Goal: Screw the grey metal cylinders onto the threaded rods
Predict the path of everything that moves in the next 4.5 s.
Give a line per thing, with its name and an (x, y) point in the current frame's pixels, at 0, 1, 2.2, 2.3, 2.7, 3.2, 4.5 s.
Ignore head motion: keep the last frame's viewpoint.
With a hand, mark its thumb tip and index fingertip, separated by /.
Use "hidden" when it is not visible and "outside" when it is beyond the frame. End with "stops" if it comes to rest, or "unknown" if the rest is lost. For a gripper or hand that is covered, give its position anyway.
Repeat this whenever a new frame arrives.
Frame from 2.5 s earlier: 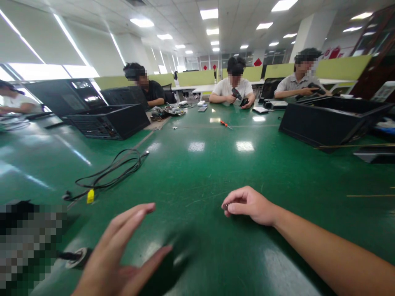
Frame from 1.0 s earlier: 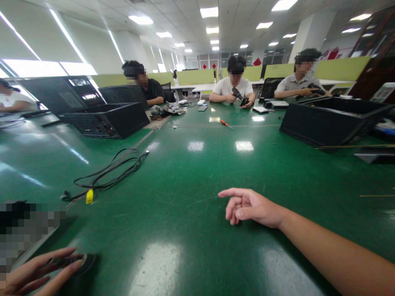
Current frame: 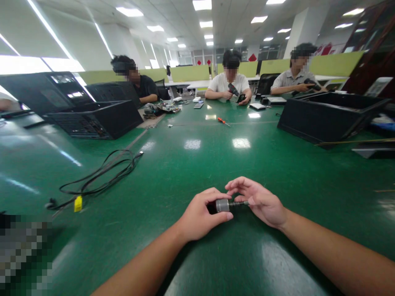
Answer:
grey metal cylinder with rod: (223, 206) (222, 201) stops
left hand: (234, 218)/(234, 204) (231, 210)/(227, 195) stops
right hand: (248, 204)/(233, 189) (232, 204)/(230, 206) stops

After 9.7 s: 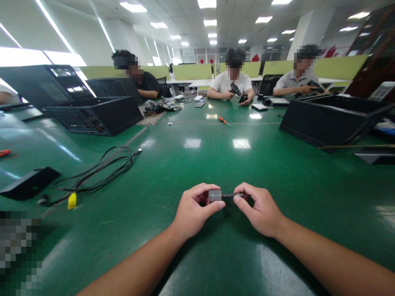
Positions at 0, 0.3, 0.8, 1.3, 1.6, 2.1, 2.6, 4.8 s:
grey metal cylinder with rod: (216, 196) (216, 195) (215, 194) (214, 193) (214, 193) (214, 192) (214, 192) (56, 281)
small metal coil spring: (239, 195) (240, 195) (242, 194) (243, 194) (244, 193) (246, 193) (247, 193) (232, 210)
left hand: (226, 204)/(221, 192) (225, 204)/(221, 192) (224, 203)/(220, 191) (223, 201)/(219, 190) (223, 201)/(219, 190) (223, 201)/(219, 191) (223, 201)/(219, 190) (189, 258)/(197, 225)
right hand: (236, 198)/(235, 200) (236, 198)/(235, 200) (237, 195)/(237, 200) (238, 195)/(238, 201) (238, 194)/(238, 200) (239, 193)/(240, 200) (240, 193)/(240, 201) (232, 219)/(228, 214)

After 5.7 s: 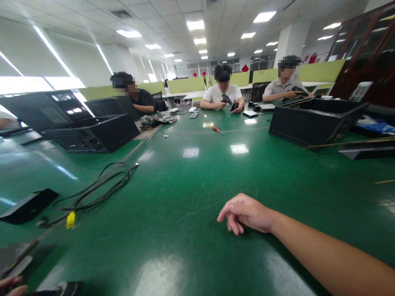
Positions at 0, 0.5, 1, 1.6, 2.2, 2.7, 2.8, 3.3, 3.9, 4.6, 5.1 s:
grey metal cylinder with rod: (64, 289) hidden hidden (209, 210) (212, 210) stops
small metal coil spring: hidden hidden hidden (219, 207) (224, 208) (224, 209) stops
right hand: (226, 207)/(218, 223) (227, 206)/(218, 222) (230, 185)/(225, 203) (234, 191)/(228, 192) (226, 215)/(221, 209) (224, 215)/(220, 212) (224, 216)/(220, 212) (224, 218)/(221, 215) (225, 217)/(222, 216) stops

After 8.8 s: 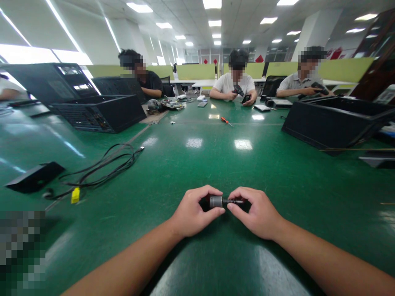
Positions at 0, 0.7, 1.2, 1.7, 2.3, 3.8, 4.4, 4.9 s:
grey metal cylinder with rod: (217, 201) (216, 200) (215, 199) (215, 199) (214, 198) (212, 195) stops
small metal coil spring: (234, 201) (235, 200) (235, 199) (235, 198) (236, 198) (237, 197) stops
left hand: (224, 211)/(222, 198) (223, 209)/(222, 196) (223, 208)/(221, 196) (223, 207)/(221, 195) (221, 205)/(220, 194) (220, 203)/(218, 191) stops
right hand: (231, 206)/(230, 205) (231, 204)/(230, 204) (231, 202)/(230, 203) (231, 203)/(230, 203) (232, 202)/(231, 202) (233, 200)/(233, 203) stops

